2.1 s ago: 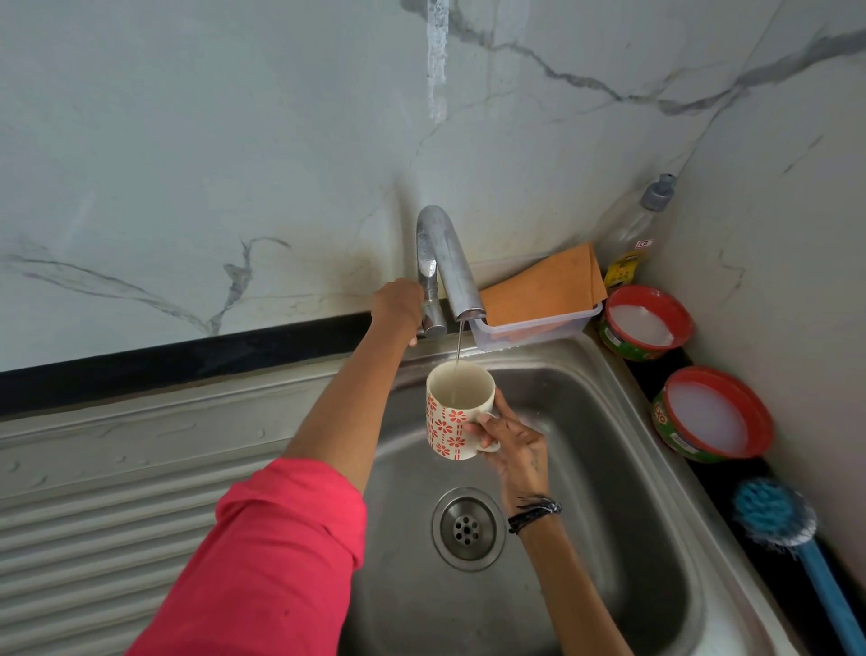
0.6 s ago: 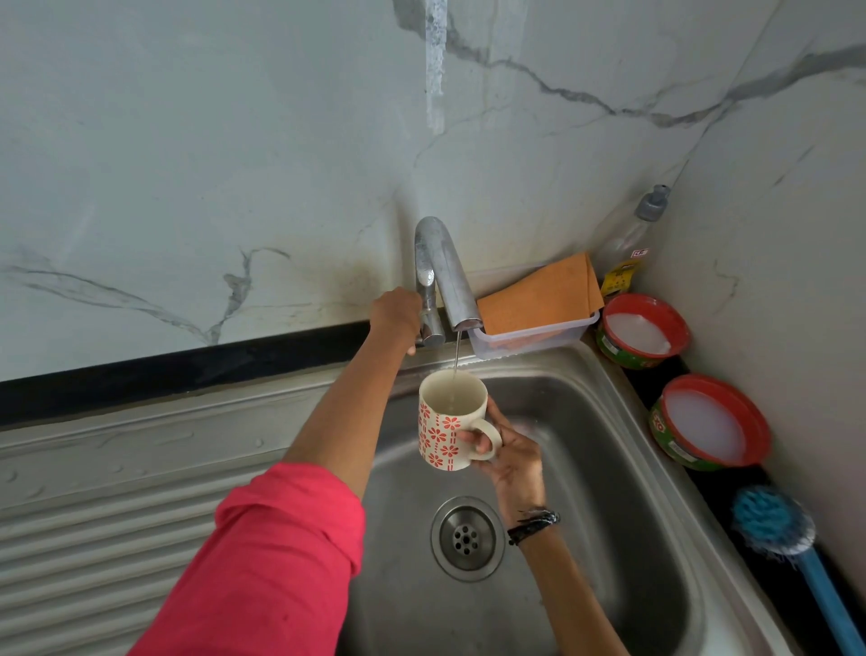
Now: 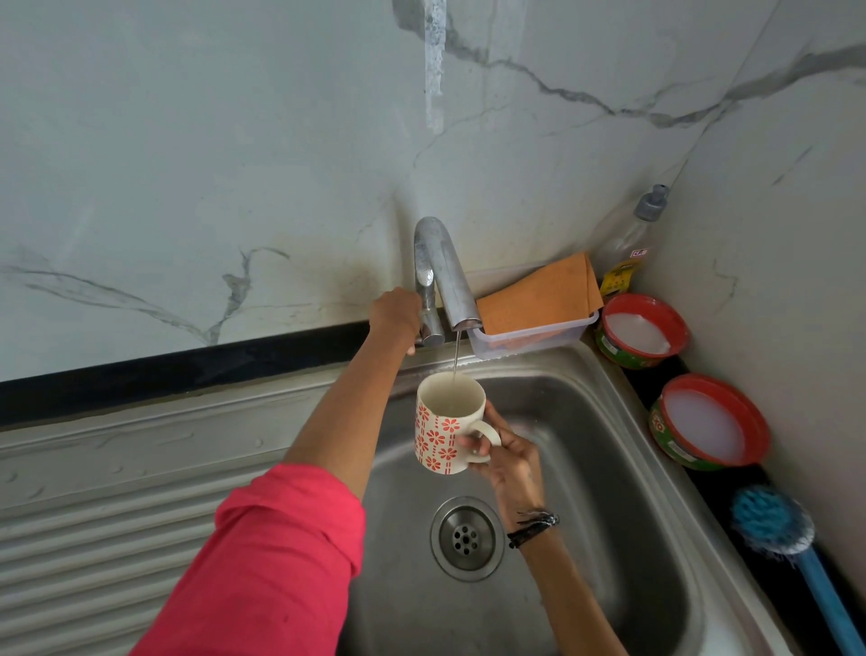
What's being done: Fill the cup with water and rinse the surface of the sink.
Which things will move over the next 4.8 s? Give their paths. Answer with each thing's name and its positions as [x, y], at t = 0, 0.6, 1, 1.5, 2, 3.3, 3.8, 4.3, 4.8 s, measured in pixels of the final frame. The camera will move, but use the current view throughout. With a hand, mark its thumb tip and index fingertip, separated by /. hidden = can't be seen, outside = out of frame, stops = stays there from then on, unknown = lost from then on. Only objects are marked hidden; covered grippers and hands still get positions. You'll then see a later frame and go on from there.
white mug with red flowers: [449, 423] [450, 419] [451, 421] [445, 413] [458, 418] [479, 418] [514, 405] [548, 440] [604, 485]
left hand: [413, 340]/[409, 326] [414, 346]/[408, 325] [413, 342]/[407, 325] [418, 350]/[408, 346] [428, 330]/[416, 322] [436, 433]/[417, 375] [447, 441]/[435, 372] [485, 426]/[510, 379] [511, 409]/[544, 370]
right hand: [466, 459]/[474, 463] [476, 432]/[469, 401] [479, 434]/[469, 405] [458, 421]/[459, 433] [466, 429]/[477, 398] [489, 407]/[482, 398] [511, 372]/[519, 384] [557, 403]/[568, 421] [633, 467]/[625, 489]

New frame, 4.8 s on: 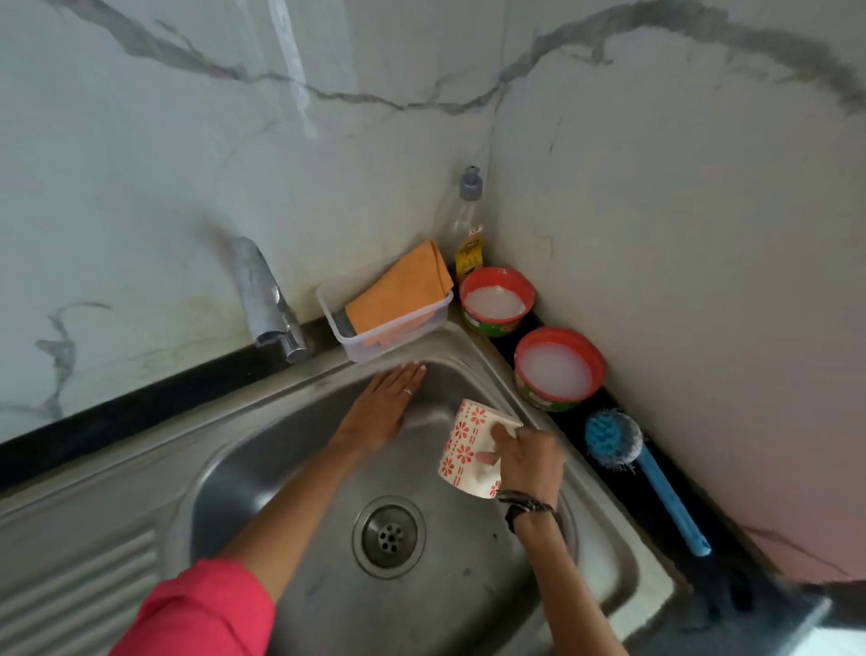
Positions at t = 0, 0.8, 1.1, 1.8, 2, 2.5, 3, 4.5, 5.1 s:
white mug with red flowers: [476, 449] [533, 552] [570, 594] [555, 625] [586, 630] outside outside [359, 467] [341, 425]
left hand: [396, 401]/[417, 357] outside/[493, 608] outside/[484, 652] outside outside outside/[468, 636] outside [274, 385]/[267, 382] [277, 358]/[280, 356]
right hand: [496, 425]/[496, 447] [571, 527]/[555, 548] [608, 573]/[603, 617] [554, 603]/[550, 560] [559, 594]/[541, 551] outside/[480, 652] outside [364, 450]/[373, 441] [350, 410]/[363, 415]

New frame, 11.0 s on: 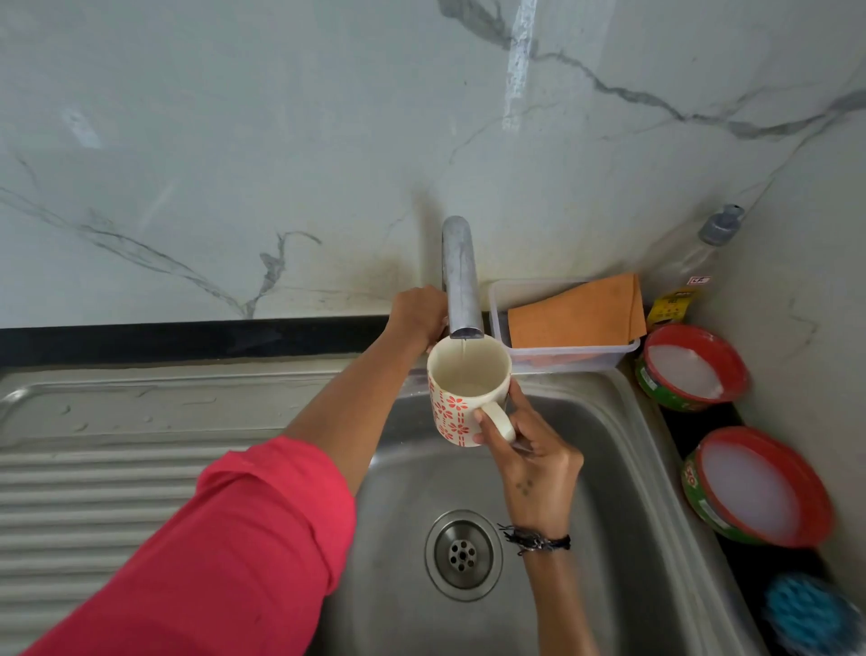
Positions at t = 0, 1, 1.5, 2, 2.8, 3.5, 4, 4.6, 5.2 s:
white mug with red flowers: hidden hidden hidden [466, 424] [464, 425] [462, 418] [458, 420] [480, 461] [447, 487]

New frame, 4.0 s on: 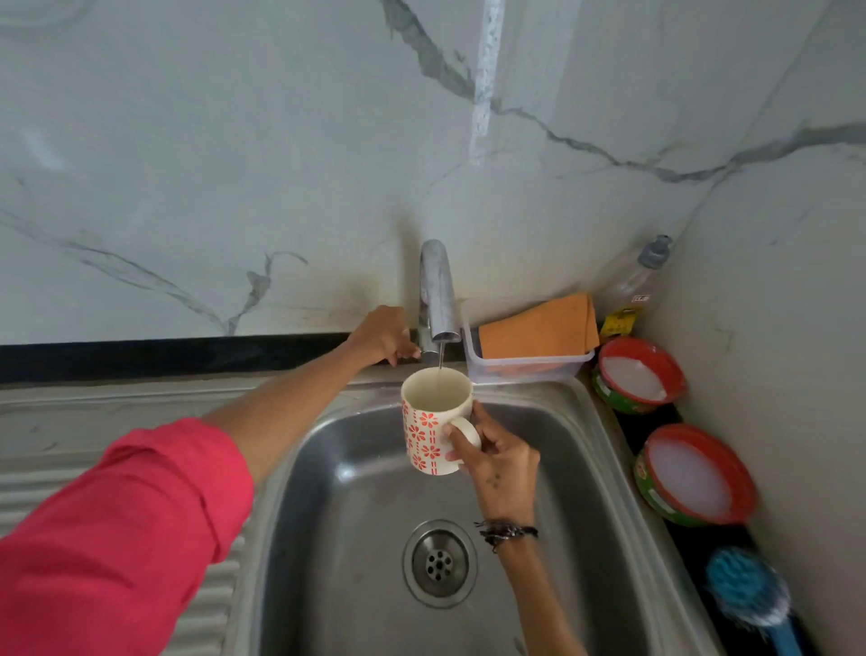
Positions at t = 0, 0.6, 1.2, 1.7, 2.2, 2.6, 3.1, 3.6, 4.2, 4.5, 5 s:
white mug with red flowers: [437, 421] [457, 462] [425, 493] [519, 586] [439, 634] [545, 586] [490, 555] [375, 401] [357, 323] stops
left hand: [420, 355]/[408, 356] [421, 384]/[415, 393] [345, 598]/[329, 556] outside outside outside [427, 601]/[421, 545] [355, 470]/[330, 404] [351, 404]/[314, 352] [355, 401]/[321, 354] [357, 403]/[326, 351]
right hand: [447, 427]/[452, 404] [472, 464]/[477, 438] [425, 469]/[436, 468] [515, 553]/[523, 554] [443, 642]/[427, 627] [547, 589]/[528, 568] [517, 551]/[519, 531] [395, 394]/[398, 378] [377, 323]/[379, 310] [366, 317]/[373, 312] [368, 321]/[379, 329]

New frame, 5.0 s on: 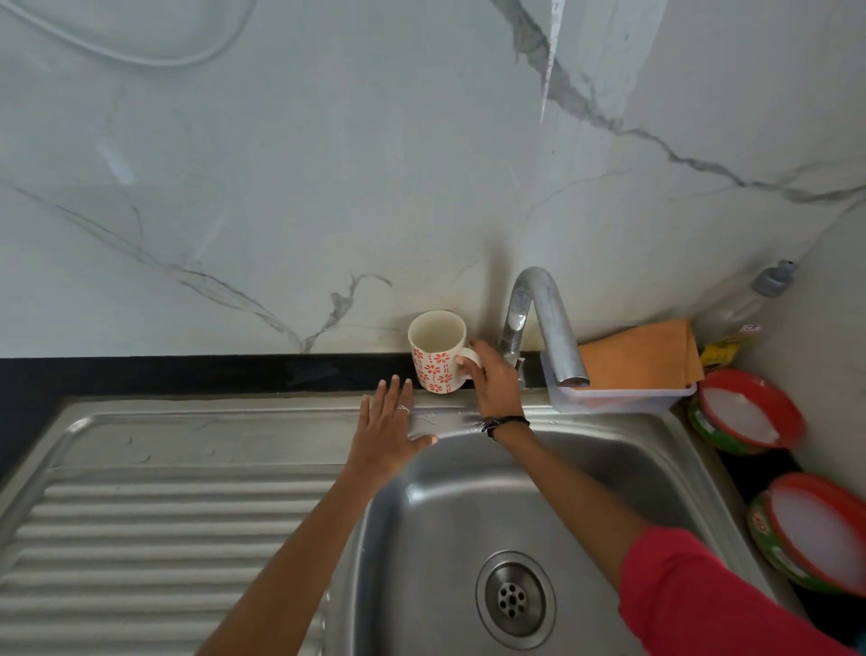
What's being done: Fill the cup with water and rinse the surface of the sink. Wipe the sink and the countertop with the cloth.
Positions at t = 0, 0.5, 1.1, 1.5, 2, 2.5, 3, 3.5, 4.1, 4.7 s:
orange cloth: [639, 360] [639, 360] [639, 360] [610, 364] [605, 361] [690, 456] [413, 574] [138, 442] [106, 415] [162, 414]
left hand: [438, 429]/[404, 374] [444, 425]/[439, 394] [582, 405]/[589, 369] [559, 392]/[556, 379] [565, 382]/[561, 373] [556, 478]/[551, 415] [321, 613]/[308, 571] [72, 535]/[38, 501] [71, 498]/[27, 466] [145, 517]/[99, 467]
right hand: [457, 347]/[462, 354] [482, 356]/[490, 336] [663, 361]/[656, 357] [648, 332]/[631, 317] [653, 324]/[636, 316] [740, 473]/[715, 435] [415, 542]/[413, 529] [151, 440]/[136, 386] [67, 450]/[53, 418] [146, 437]/[110, 413]

